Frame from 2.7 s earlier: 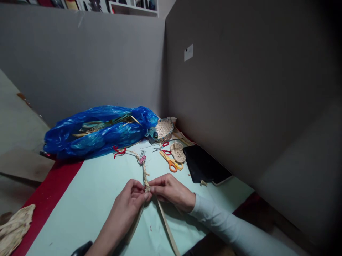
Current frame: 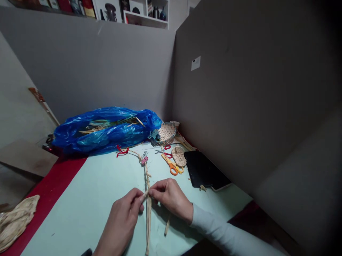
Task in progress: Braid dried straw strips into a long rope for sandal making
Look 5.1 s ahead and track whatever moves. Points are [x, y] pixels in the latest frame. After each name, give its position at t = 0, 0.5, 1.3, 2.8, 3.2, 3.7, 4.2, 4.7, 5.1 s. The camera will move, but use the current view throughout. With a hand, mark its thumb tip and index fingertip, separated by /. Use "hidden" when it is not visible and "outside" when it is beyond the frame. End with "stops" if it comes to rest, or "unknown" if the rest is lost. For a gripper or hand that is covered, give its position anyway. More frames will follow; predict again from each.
left hand: [146, 195]/[146, 203] [149, 217]/[154, 202] [154, 190]/[151, 199] [148, 198]/[147, 205] [146, 222]/[154, 204] [155, 191]/[153, 200] [155, 192]/[152, 203] [153, 195]/[153, 201] [152, 196]/[149, 193]
right hand: [150, 192]/[147, 198] [149, 193]/[148, 200] [150, 193]/[151, 201] [150, 192]/[152, 202] [149, 193]/[147, 203] [152, 193]/[149, 206] [157, 196]/[158, 203] [150, 209]/[151, 207] [147, 192]/[148, 198]

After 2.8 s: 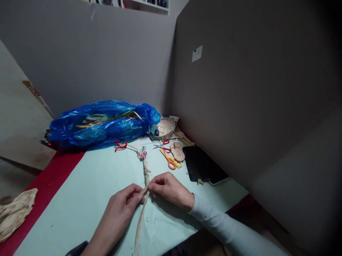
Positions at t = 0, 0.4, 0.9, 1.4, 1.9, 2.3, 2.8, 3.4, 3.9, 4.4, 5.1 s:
left hand: [146, 192]/[145, 198] [144, 214]/[152, 197] [153, 185]/[151, 193] [152, 186]/[150, 196] [150, 188]/[151, 195] [149, 189]/[147, 186] [145, 197]/[142, 208] [152, 204]/[152, 210] [156, 188]/[152, 192] [151, 191]/[151, 192] [151, 193]/[148, 183]
right hand: [148, 186]/[150, 196] [147, 187]/[145, 197] [149, 186]/[146, 199] [155, 190]/[155, 196] [148, 202]/[148, 201] [145, 186]/[146, 192] [148, 189]/[149, 198] [148, 189]/[148, 202] [150, 193]/[147, 198] [152, 208]/[150, 214] [147, 192]/[150, 203]

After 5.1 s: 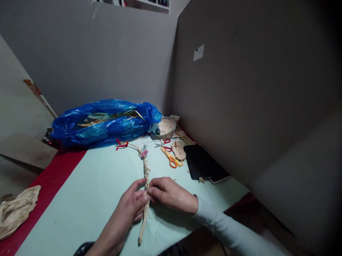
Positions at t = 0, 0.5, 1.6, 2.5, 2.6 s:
left hand: [153, 191]/[150, 181] [149, 209]/[153, 201] [158, 189]/[158, 197] [154, 194]/[154, 191] [154, 194]/[152, 194]
right hand: [149, 190]/[152, 200] [152, 190]/[150, 197] [159, 191]/[159, 198] [148, 193]/[147, 193] [149, 191]/[148, 197]

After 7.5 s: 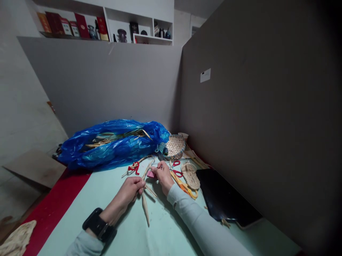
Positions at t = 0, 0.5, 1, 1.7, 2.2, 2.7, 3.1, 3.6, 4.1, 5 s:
braided straw rope: [145, 174] [148, 175] [148, 177] [147, 182] stops
left hand: [149, 181]/[143, 189] [154, 187]/[149, 192] [156, 187]/[148, 196] [158, 191]/[152, 200] [159, 194]/[155, 205] [152, 215]/[161, 206] [154, 187]/[152, 195] [160, 192]/[156, 198] [158, 192]/[148, 203] [158, 191]/[151, 199]
right hand: [153, 168]/[158, 168] [154, 168]/[158, 169] [150, 170]/[153, 172] [157, 196]/[153, 199] [154, 191]/[153, 197] [156, 194]/[153, 199] [153, 192]/[154, 197] [155, 194]/[152, 199] [159, 195]/[158, 196] [186, 157]/[187, 154]

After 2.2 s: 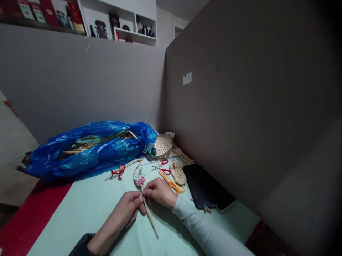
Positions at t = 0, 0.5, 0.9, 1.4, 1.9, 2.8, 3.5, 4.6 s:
loose dried straw strip: hidden hidden hidden hidden hidden hidden [187, 153] [153, 182]
left hand: [149, 194]/[145, 205] [143, 216]/[151, 206] [144, 189]/[142, 197] [149, 192]/[146, 199] [148, 193]/[139, 205] [147, 192]/[141, 200] [149, 191]/[141, 200] [146, 192]/[142, 198]
right hand: [144, 192]/[143, 198] [145, 195]/[143, 200] [143, 193]/[144, 198] [145, 195]/[142, 200] [149, 195]/[148, 196] [173, 155]/[174, 152] [178, 144]/[172, 140] [150, 186]/[153, 192]

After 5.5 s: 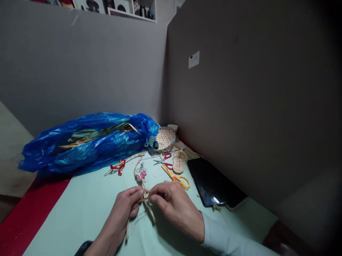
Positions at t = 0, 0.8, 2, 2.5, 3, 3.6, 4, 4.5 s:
loose dried straw strip: [163, 198] [163, 197] [189, 196] [190, 197] [193, 205] [158, 221] [129, 233] [131, 235]
left hand: [147, 188]/[146, 194] [148, 188]/[146, 194] [150, 191]/[150, 189] [150, 189]/[150, 190] unknown
right hand: [152, 195]/[149, 197] [153, 191]/[151, 190] [154, 192]/[154, 193] [154, 191]/[155, 195] [151, 191]/[155, 199] [146, 204]/[144, 202] [152, 187]/[155, 195] [143, 194]/[145, 203]

